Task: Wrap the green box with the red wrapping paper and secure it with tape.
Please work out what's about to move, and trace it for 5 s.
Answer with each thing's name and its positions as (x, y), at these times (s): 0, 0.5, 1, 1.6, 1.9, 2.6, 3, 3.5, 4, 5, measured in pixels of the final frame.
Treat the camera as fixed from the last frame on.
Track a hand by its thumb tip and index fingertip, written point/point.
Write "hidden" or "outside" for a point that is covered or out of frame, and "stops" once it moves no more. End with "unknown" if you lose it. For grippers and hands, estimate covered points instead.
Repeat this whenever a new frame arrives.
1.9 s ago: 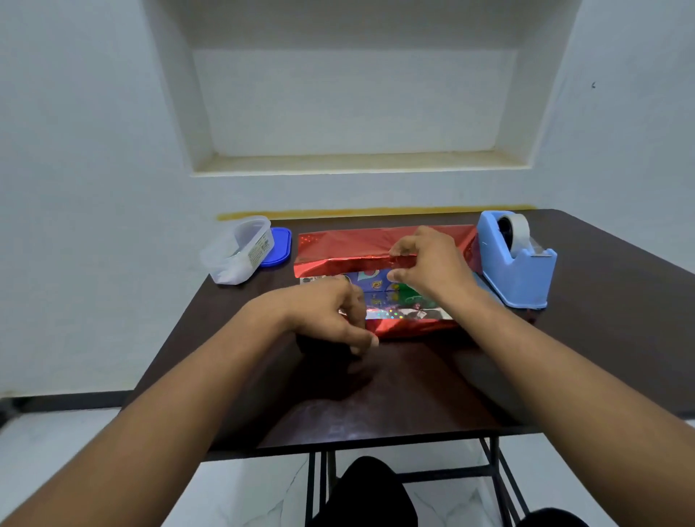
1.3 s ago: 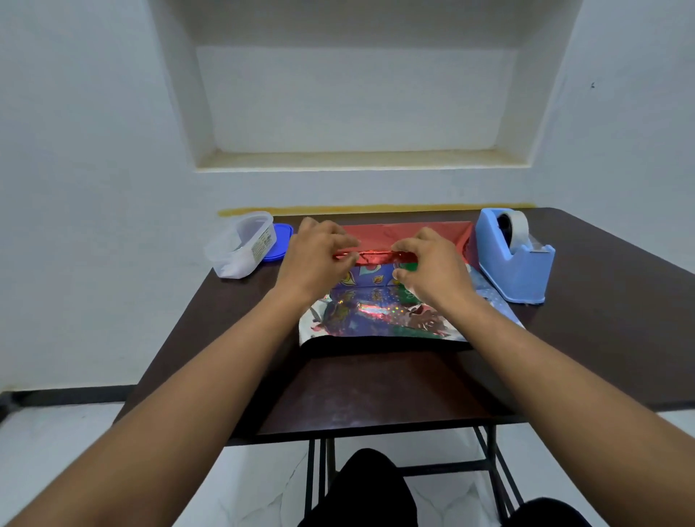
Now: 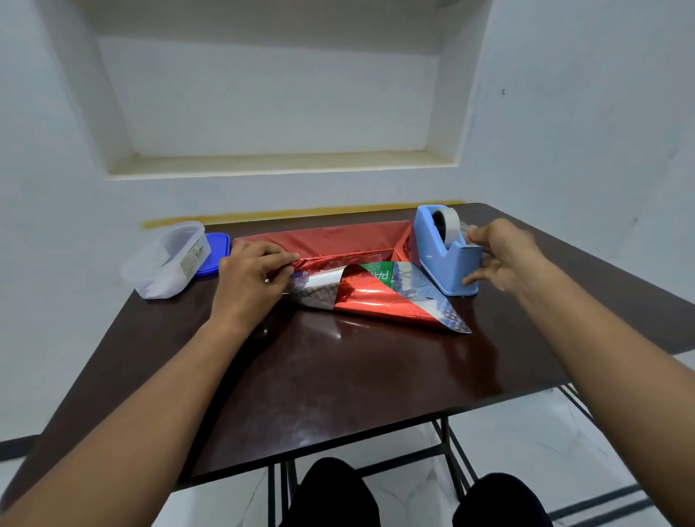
red foil wrapping paper: (342, 266) (344, 266) (343, 266) (331, 264) (334, 253) (332, 256) (330, 252) (329, 256) (328, 267) (324, 259)
piece of clear tape: hidden hidden (469, 248) (362, 251) (297, 270) (287, 275) (286, 274) (286, 275) hidden hidden
left hand: (288, 269)/(294, 256) (285, 270)/(293, 255) (287, 270)/(293, 255) (288, 269)/(295, 254) (272, 271)/(279, 233) (280, 272)/(279, 251) (275, 272)/(279, 251) (273, 274)/(281, 252) (302, 355)/(307, 333) (248, 239)/(251, 233)
right hand: (467, 241)/(471, 236) (470, 260)/(471, 254) (473, 258)/(477, 260) (359, 248)/(354, 246) (291, 268)/(311, 248) (285, 270)/(310, 275) (294, 270)/(317, 281) (289, 287)/(314, 291) (319, 308)/(320, 308) (359, 255)/(356, 225)

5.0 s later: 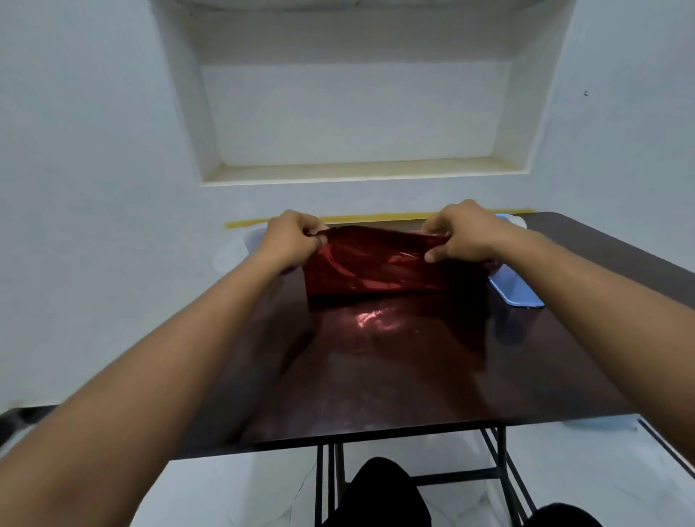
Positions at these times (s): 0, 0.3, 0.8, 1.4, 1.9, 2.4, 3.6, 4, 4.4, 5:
red foil wrapping paper: (389, 261) (390, 256) (396, 260) (409, 281) (384, 269) (378, 272) (384, 273) (384, 267) stops
left hand: (321, 240)/(323, 234) (326, 232)/(321, 229) (360, 235)/(352, 237) (372, 238)/(375, 238) (419, 233)/(421, 215) (390, 234)/(394, 236) (361, 244)/(386, 232) (368, 271)/(364, 256) (388, 254)/(379, 234) (362, 245)/(374, 248)
right hand: (425, 259)/(422, 230) (450, 229)/(445, 218) (451, 229)/(434, 221) (406, 248)/(394, 239) (401, 272)/(399, 250) (405, 270)/(407, 244) (403, 275)/(410, 244) (404, 274)/(418, 252) (414, 268)/(416, 244) (408, 266)/(410, 244)

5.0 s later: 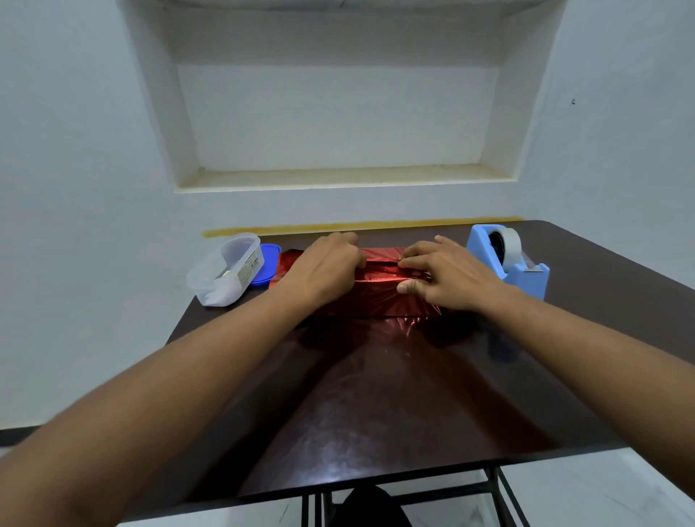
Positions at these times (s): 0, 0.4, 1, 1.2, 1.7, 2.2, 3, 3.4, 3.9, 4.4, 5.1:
left hand: (348, 260)/(360, 261) (362, 284)/(357, 270) (351, 283)/(356, 263) (364, 280)/(352, 275) (399, 283)/(384, 268) (398, 280)/(385, 264) stops
right hand: (397, 282)/(399, 257) (398, 284)/(404, 261) (424, 288)/(417, 254) (427, 287)/(424, 240) (428, 289)/(430, 240) (406, 274)/(403, 249) (525, 251)/(534, 269) (517, 246)/(511, 254) (524, 276)/(522, 270) (521, 276)/(525, 278) (519, 258)/(504, 267)

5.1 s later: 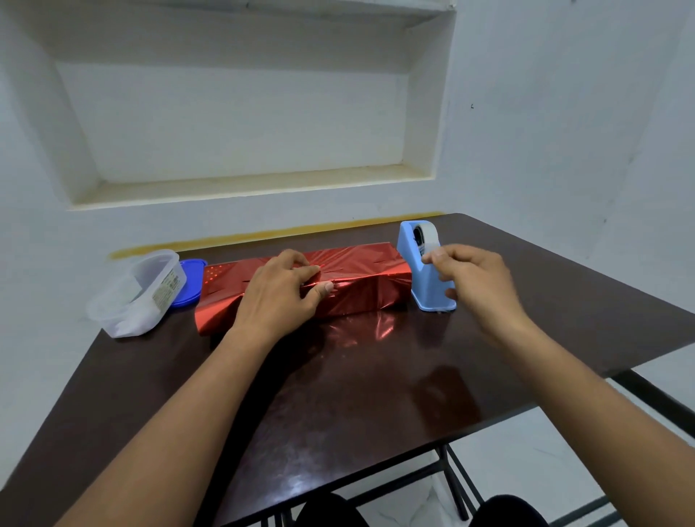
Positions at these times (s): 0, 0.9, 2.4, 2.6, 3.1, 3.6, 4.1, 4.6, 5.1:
piece of clear tape: (430, 258) (320, 265) (321, 274) (321, 274) (327, 272) (330, 274) (330, 273) (333, 271) (336, 271)
left hand: (329, 281)/(314, 264) (328, 281)/(302, 243) (329, 279)/(306, 252) (329, 279)/(305, 252) (329, 279)/(321, 264) stops
right hand: (433, 251)/(421, 260) (333, 257)/(333, 266) (334, 267)/(342, 270) (337, 268)/(345, 269) (341, 268)/(350, 268) (343, 274)/(354, 270) (346, 270)/(359, 266) (358, 265)/(367, 267) (357, 268)/(365, 268)

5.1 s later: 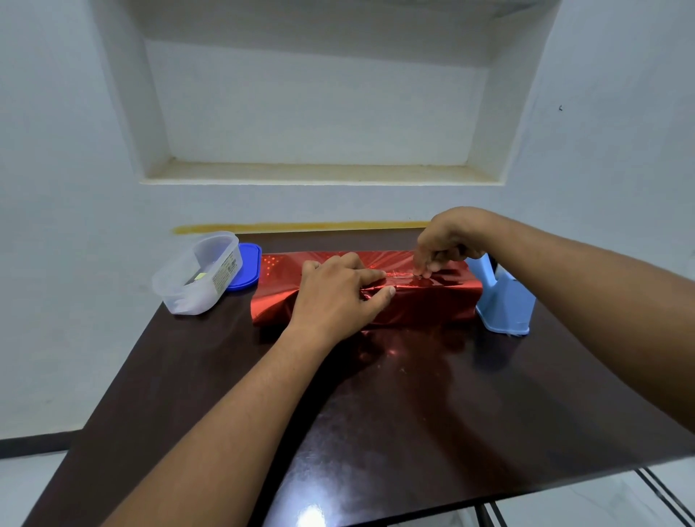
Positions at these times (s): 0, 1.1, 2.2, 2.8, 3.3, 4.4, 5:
piece of clear tape: hidden hidden hidden hidden hidden (516, 283) (529, 337)
left hand: (394, 282)/(384, 266) (393, 282)/(384, 267) (378, 284)/(364, 265) (359, 282)/(348, 263) stops
right hand: (422, 275)/(432, 276) (457, 250)/(441, 249) (423, 301)/(412, 275) (443, 286)/(425, 262) (511, 264)/(517, 280) (516, 285)/(523, 292) (512, 303)/(529, 324)

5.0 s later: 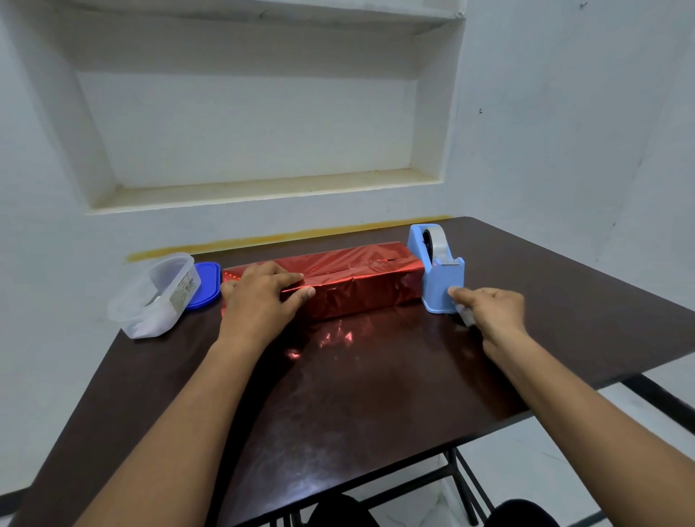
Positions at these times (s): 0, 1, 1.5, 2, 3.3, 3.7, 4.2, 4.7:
piece of clear tape: (465, 313) (298, 273) (298, 275) (296, 277) (305, 279) (309, 275) stops
left hand: (312, 285)/(299, 270) (307, 290)/(272, 237) (307, 290)/(281, 249) (306, 287)/(293, 265) (306, 286)/(298, 273) stops
right hand: (448, 285)/(462, 301) (307, 274)/(312, 271) (307, 277)/(314, 271) (309, 277)/(312, 271) (312, 276)/(329, 269) (329, 268)/(334, 270) (330, 268)/(345, 260) (343, 241)/(340, 240)

